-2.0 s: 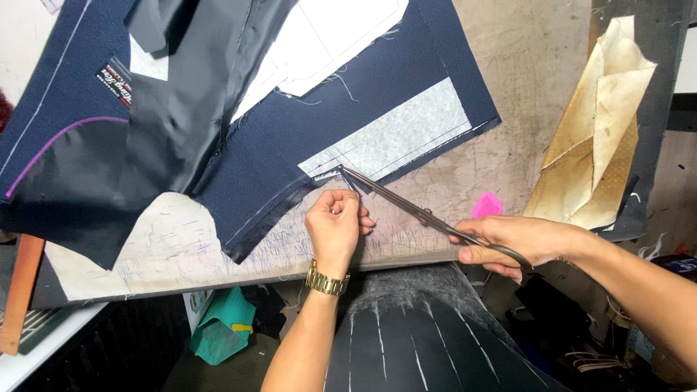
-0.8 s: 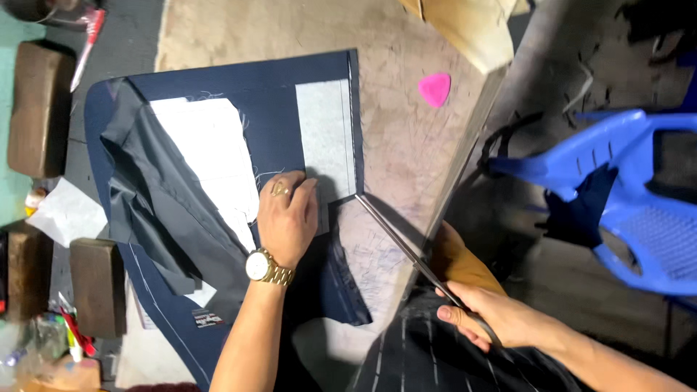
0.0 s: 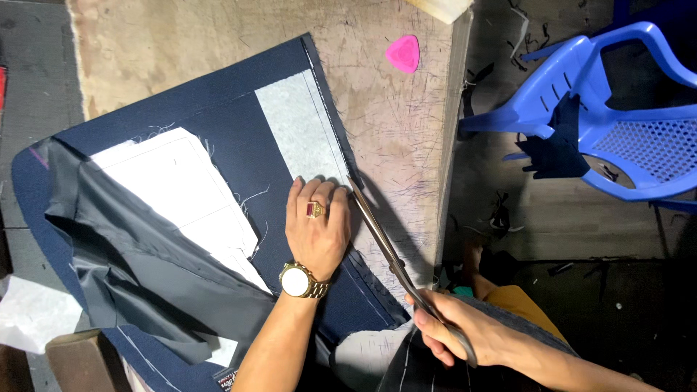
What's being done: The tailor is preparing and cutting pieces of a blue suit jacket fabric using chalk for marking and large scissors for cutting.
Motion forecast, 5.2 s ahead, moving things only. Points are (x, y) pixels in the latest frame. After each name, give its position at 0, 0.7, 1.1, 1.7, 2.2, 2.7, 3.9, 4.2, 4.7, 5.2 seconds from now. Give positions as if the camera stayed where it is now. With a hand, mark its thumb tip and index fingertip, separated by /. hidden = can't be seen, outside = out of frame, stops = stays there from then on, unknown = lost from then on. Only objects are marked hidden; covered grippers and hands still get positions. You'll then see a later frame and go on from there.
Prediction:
large tailor's scissors: (399, 268) (382, 259) (380, 259) (379, 261) (376, 249) (369, 229) (358, 196) (354, 184) (348, 171) (348, 163)
navy jacket panel with lining: (202, 223) (198, 199) (199, 199) (196, 194) (195, 193) (199, 189) stops
right hand: (413, 314)/(404, 314) (384, 304)/(379, 298) (380, 303)/(378, 303) (379, 303)/(378, 302) (377, 296)/(374, 291) (363, 274)/(370, 277) (350, 242)/(362, 248) (350, 232)/(356, 236) (338, 208)/(349, 220) (337, 208)/(350, 218)

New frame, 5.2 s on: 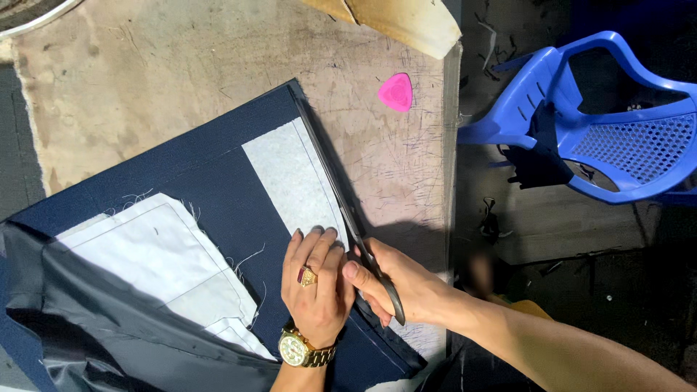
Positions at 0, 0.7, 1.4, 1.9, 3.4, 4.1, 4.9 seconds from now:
large tailor's scissors: (347, 215) (341, 202) (361, 213) (349, 207) (338, 197) (532, 138) (446, 179)
navy jacket panel with lining: (185, 267) (186, 267) (186, 265) (176, 269) (173, 271) (207, 339) (217, 324)
left hand: (345, 263)/(342, 250) (341, 260)/(338, 253) (307, 265)/(290, 257) (314, 257)/(300, 241) (326, 255)/(324, 243) (340, 177)/(340, 155) (328, 244)/(324, 228)
right hand: (342, 269)/(355, 273) (328, 255)/(350, 263) (368, 265)/(379, 278) (354, 252)/(361, 267) (329, 240)/(344, 255) (544, 197)/(546, 187) (505, 195)/(498, 201)

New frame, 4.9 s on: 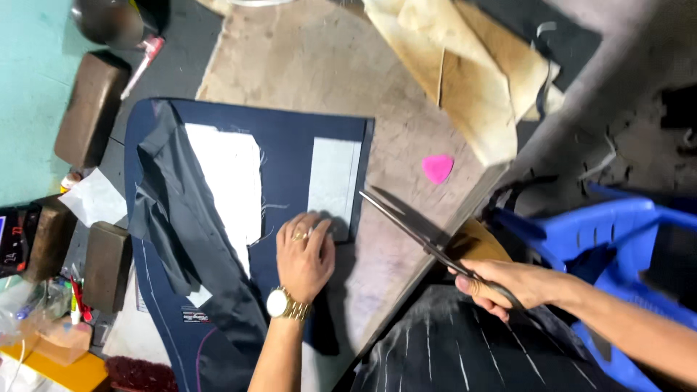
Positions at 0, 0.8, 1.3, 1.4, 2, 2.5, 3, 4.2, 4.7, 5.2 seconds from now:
large tailor's scissors: (432, 249) (366, 226) (355, 217) (354, 214) (350, 210) (348, 210) (348, 210) (352, 214) (364, 237) (371, 252)
navy jacket panel with lining: (234, 234) (234, 195) (235, 185) (234, 184) (237, 180) (236, 180) (236, 183) (236, 211) (230, 211) (231, 209)
left hand: (325, 234)/(329, 224) (320, 222)/(325, 212) (315, 220)/(319, 209) (316, 220)/(319, 209) (322, 223)/(324, 209) (325, 225)/(327, 209) (328, 230)/(326, 210) (284, 126)/(285, 127) (339, 258)/(331, 214) (332, 226)/(331, 224)
right hand: (458, 288)/(459, 290) (350, 262)/(350, 269) (333, 250)/(334, 249) (330, 247)/(331, 247) (322, 240)/(325, 241) (320, 239)/(324, 241) (320, 238)/(324, 245) (332, 244)/(334, 256) (353, 276)/(356, 293) (357, 297)/(355, 303)

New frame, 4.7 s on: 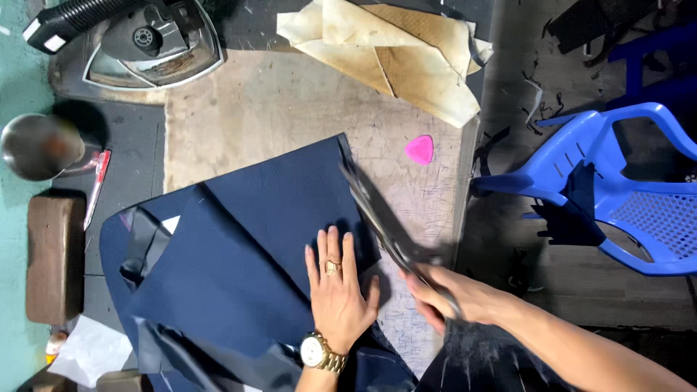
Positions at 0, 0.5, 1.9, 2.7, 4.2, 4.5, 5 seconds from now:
large tailor's scissors: (389, 242) (403, 255) (355, 227) (390, 244) (403, 145) (374, 162) (365, 173)
navy jacket panel with lining: (245, 283) (244, 282) (229, 265) (230, 267) (238, 322) (253, 337) (270, 331)
left hand: (375, 276)/(346, 236) (352, 248)/(350, 247) (343, 254)/(346, 252) (360, 251)/(352, 243) (306, 241)/(297, 228) (301, 242)/(294, 228) (299, 250)/(294, 228)
right hand: (400, 283)/(410, 301) (415, 303)/(414, 313) (350, 266)/(354, 275) (387, 281)/(387, 283) (460, 143)/(464, 142) (424, 142)/(431, 145) (403, 145)/(419, 142)

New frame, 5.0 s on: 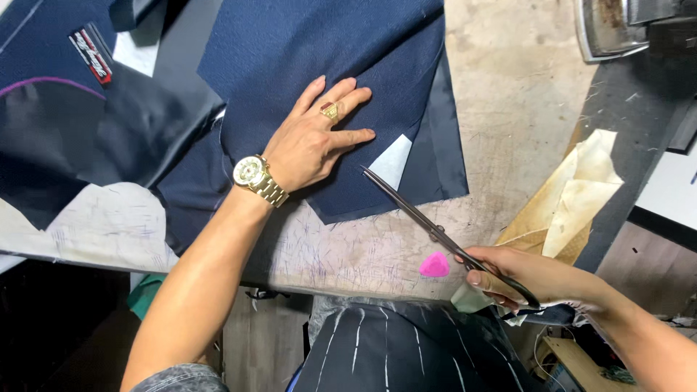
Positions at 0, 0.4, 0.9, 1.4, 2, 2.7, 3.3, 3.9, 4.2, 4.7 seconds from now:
large tailor's scissors: (438, 233) (432, 217) (423, 210) (425, 210) (549, 286) (656, 287) outside stops
navy jacket panel with lining: (245, 98) (255, 101) (251, 108) (250, 111) (244, 98) (258, 94) (247, 91) (210, 79) (234, 94) (381, 332)
left hand: (347, 140)/(375, 137) (351, 139)/(377, 136) (354, 140)/(377, 136) (354, 139)/(378, 135) (346, 204)/(339, 196) (367, 227)/(378, 217) (237, 194)/(244, 192) (16, 87)/outside outside (403, 333)/(459, 375)
right hand: (465, 275)/(459, 283) (456, 273)/(439, 273) (447, 271)/(429, 269) (442, 270)/(436, 269) (524, 313)/(520, 304) (548, 274)/(554, 245) (321, 246)/(316, 227) outside (383, 1)/outside (230, 174)/(238, 90)

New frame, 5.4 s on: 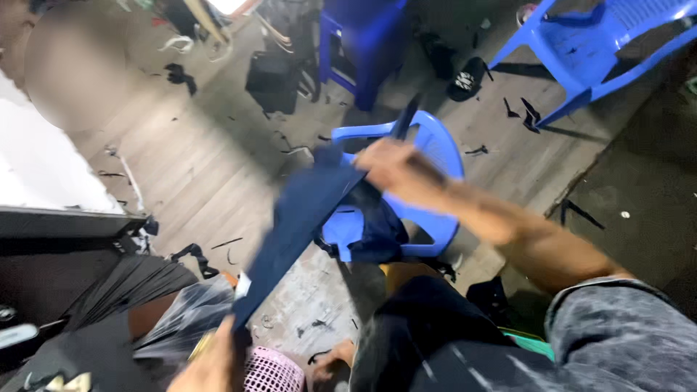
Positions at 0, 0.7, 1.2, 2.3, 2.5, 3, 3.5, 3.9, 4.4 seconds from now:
navy jacket panel with lining: (300, 223) (448, 174) hidden hidden hidden hidden hidden hidden hidden
left hand: (229, 312)/(239, 266) (305, 273)/(306, 270) outside outside outside outside outside outside outside
right hand: (369, 172)/(362, 170) (418, 192)/(418, 182) outside/(63, 387) outside outside outside outside outside outside

